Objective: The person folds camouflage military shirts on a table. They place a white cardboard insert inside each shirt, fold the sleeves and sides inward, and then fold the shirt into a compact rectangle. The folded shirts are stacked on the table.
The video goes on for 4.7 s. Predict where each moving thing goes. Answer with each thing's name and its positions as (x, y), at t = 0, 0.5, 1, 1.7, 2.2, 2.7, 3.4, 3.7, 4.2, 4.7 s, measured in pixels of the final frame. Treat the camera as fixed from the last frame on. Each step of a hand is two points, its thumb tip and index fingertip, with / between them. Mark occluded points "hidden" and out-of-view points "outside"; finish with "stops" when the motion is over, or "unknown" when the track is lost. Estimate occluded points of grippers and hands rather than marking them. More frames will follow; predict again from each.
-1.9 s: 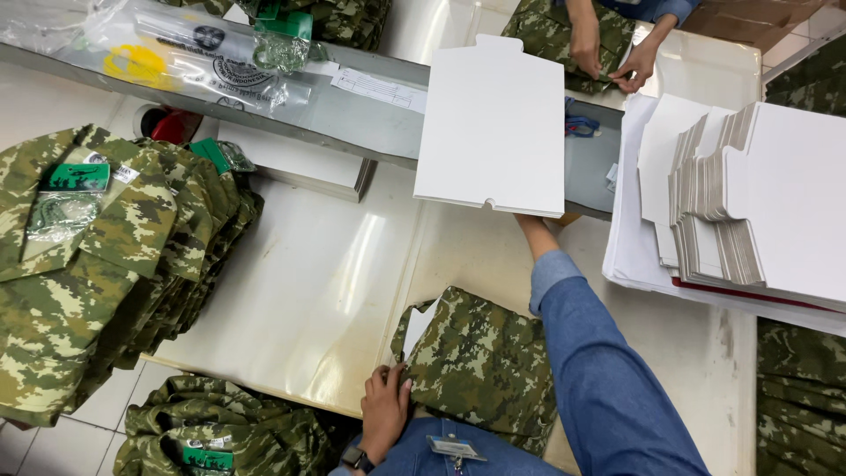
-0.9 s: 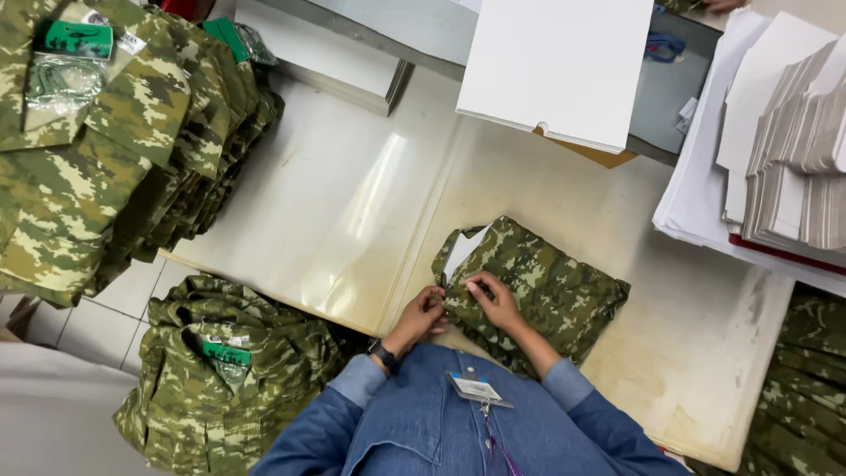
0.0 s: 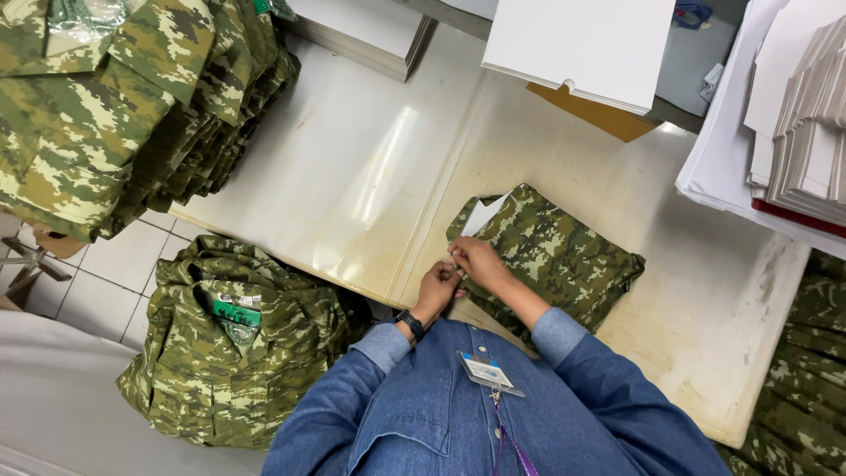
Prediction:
camouflage shirt: (549, 262) (549, 257) (552, 274) (531, 273) (356, 188) (312, 160) stops
camouflage shirt: (238, 344) (238, 344) (238, 344) (238, 344) (237, 347) (228, 340) (493, 278) (553, 303) stops
left hand: (462, 278)/(457, 276) (461, 277)/(460, 279) (485, 283)/(482, 266) (487, 320)/(489, 292) (276, 333)/(252, 321) (272, 355)/(263, 344) (501, 337)/(495, 263) (493, 327)/(501, 301) (526, 251)/(530, 227) (578, 325)/(590, 300)
right hand: (453, 266)/(452, 258) (465, 278)/(461, 271) (608, 292)/(634, 291) (594, 297)/(614, 284) (387, 213)/(432, 199) (332, 260)/(343, 220) (655, 364)/(672, 358) (601, 346)/(617, 316) (648, 272)/(658, 250) (598, 333)/(580, 314)

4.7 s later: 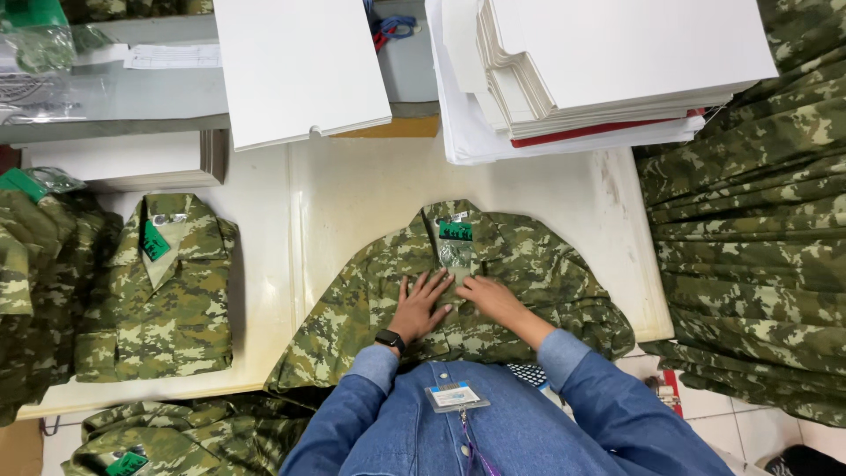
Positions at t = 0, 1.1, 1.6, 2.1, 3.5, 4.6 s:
camouflage shirt: (456, 291) (452, 289) (512, 354) (773, 394) (461, 267) (452, 272)
white cardboard insert: (634, 50) (634, 50) (634, 50) (634, 50) (634, 50) (641, 17)
left hand: (452, 312)/(454, 284) (369, 262)/(359, 263) (358, 282)/(356, 292) (446, 142)/(477, 148) (342, 334)/(310, 311) (322, 336)/(306, 312)
right hand: (481, 307)/(457, 299) (506, 232)/(509, 221) (730, 319)/(712, 310) unknown

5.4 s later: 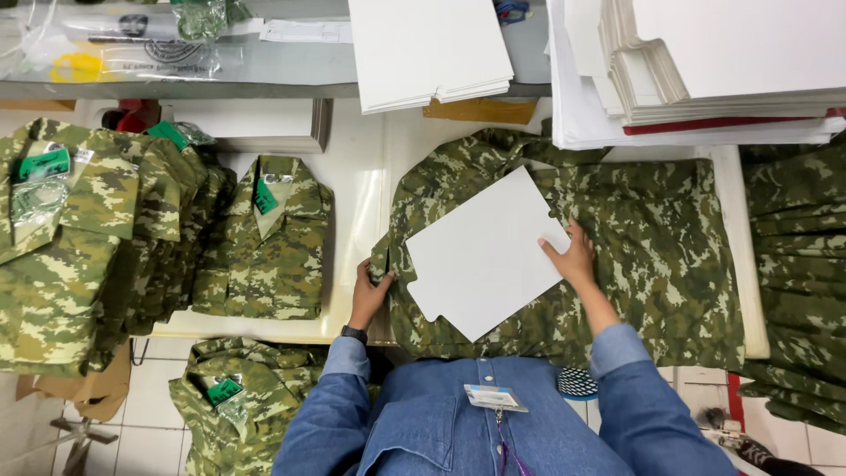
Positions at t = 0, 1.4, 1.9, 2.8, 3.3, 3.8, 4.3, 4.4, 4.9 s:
camouflage shirt: (568, 264) (563, 249) (569, 248) (587, 244) (578, 255) (569, 265) (562, 266) (573, 260) (570, 281)
white cardboard insert: (484, 251) (466, 272) (464, 269) (463, 297) stops
left hand: (396, 277)/(372, 265) (387, 271)/(372, 262) (438, 287)/(431, 253) (425, 259)/(436, 213) (433, 299)/(433, 254) (432, 295)/(443, 267) (437, 294)/(450, 264) (439, 295)/(455, 254) (438, 296)/(447, 280)
right hand: (540, 253)/(570, 226) (530, 281)/(546, 261) (519, 275)/(538, 248) (531, 258)/(542, 265) (690, 211)/(674, 195) (530, 163)/(552, 160) (569, 166)/(588, 157) (580, 190)/(587, 182) (706, 309)/(694, 320)

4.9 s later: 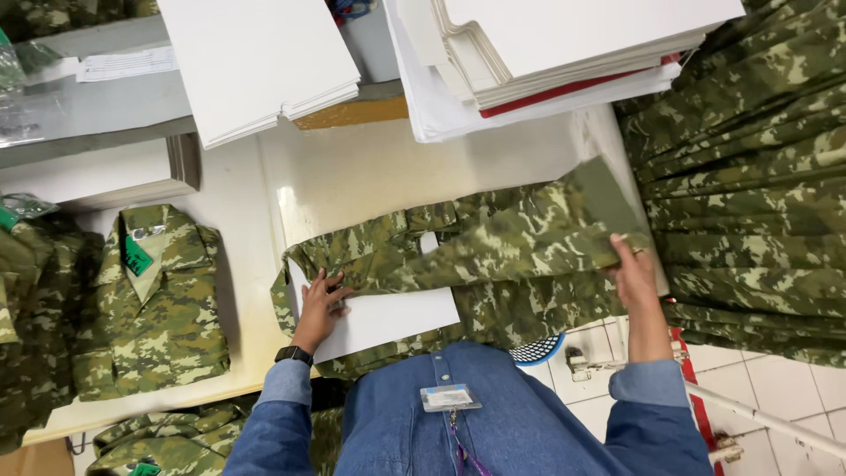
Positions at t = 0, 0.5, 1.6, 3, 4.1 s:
camouflage shirt: (476, 271) (468, 275) (449, 274) (452, 254) (457, 257)
left hand: (351, 317)/(357, 299) (367, 348)/(357, 311) (355, 332)/(346, 301) (339, 298)/(332, 301) (336, 300)/(327, 304)
right hand: (594, 274)/(589, 284) (501, 278)/(507, 248) (450, 236)/(413, 245) (409, 198)/(397, 184) (493, 219)/(507, 208)

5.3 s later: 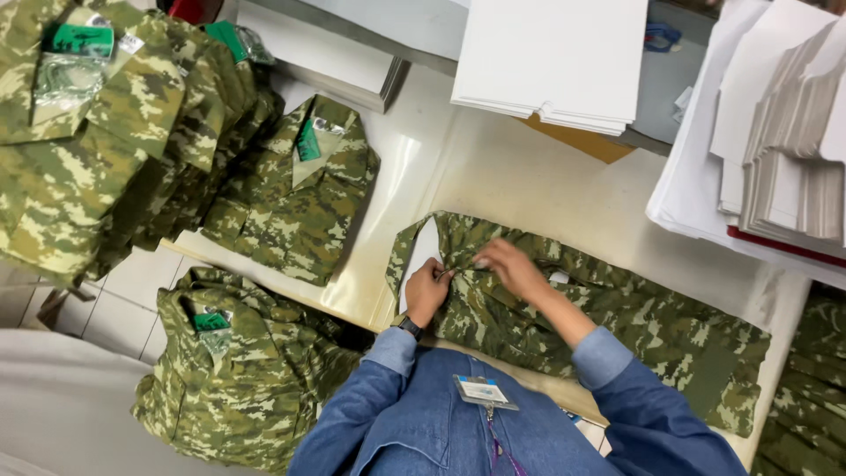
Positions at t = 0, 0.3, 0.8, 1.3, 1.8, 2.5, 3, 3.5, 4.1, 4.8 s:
camouflage shirt: (575, 311) (570, 308) (567, 309) (558, 309) (562, 312) (566, 316) (568, 319) (556, 300) (517, 284) (456, 214)
white cardboard insert: (423, 249) (423, 249) (423, 249) (423, 249) (423, 249) (423, 249) (423, 249) (423, 249) (457, 233) hidden
left hand: (453, 278)/(443, 278) (449, 280)/(430, 264) (448, 280)/(430, 272) (447, 281)/(433, 265) (447, 277)/(432, 262) (510, 307)/(528, 300) (496, 353)/(502, 326) (516, 335)/(524, 320) (510, 369)/(500, 360) (428, 280)/(421, 293)
right hand: (486, 259)/(480, 259) (445, 273)/(441, 272) (436, 267)/(424, 268) (438, 269)/(438, 274) (454, 256)/(431, 227) (686, 375)/(703, 392) (665, 382)/(692, 370) (707, 365)/(748, 378) (499, 251)/(508, 238) (512, 274)/(526, 287)

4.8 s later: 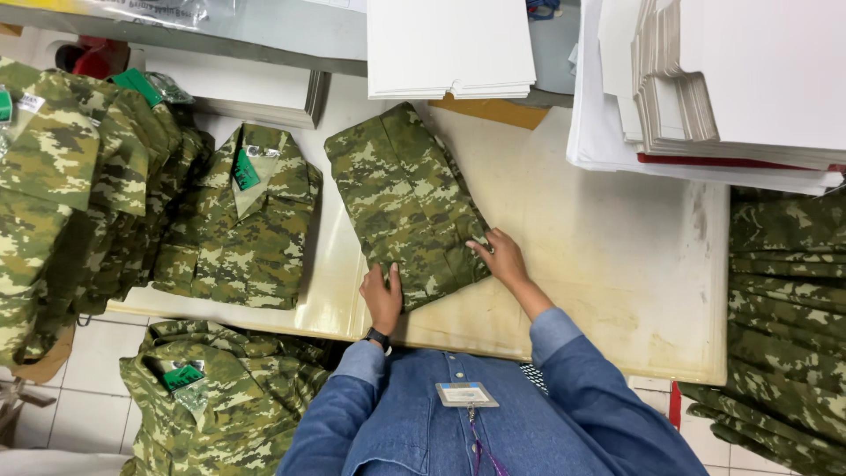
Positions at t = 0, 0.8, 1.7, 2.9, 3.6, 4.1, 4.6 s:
camouflage shirt: (407, 205) (443, 253) (445, 252) (452, 258) (476, 286) (472, 285) (474, 275)
white cardboard insert: hidden hidden hidden (430, 192) (416, 251) hidden hidden
left hand: (394, 273)/(391, 289) (402, 199)/(384, 207) (410, 186)/(401, 191) (423, 232)/(413, 220) (403, 306)/(401, 305) (450, 281)/(439, 249) (433, 258)/(423, 238)
right hand: (472, 250)/(488, 260) (462, 204)/(479, 208) (466, 232)/(455, 234) (469, 200)/(471, 198) (424, 216)/(436, 213) (430, 194)/(436, 181) (493, 92)/(489, 72)

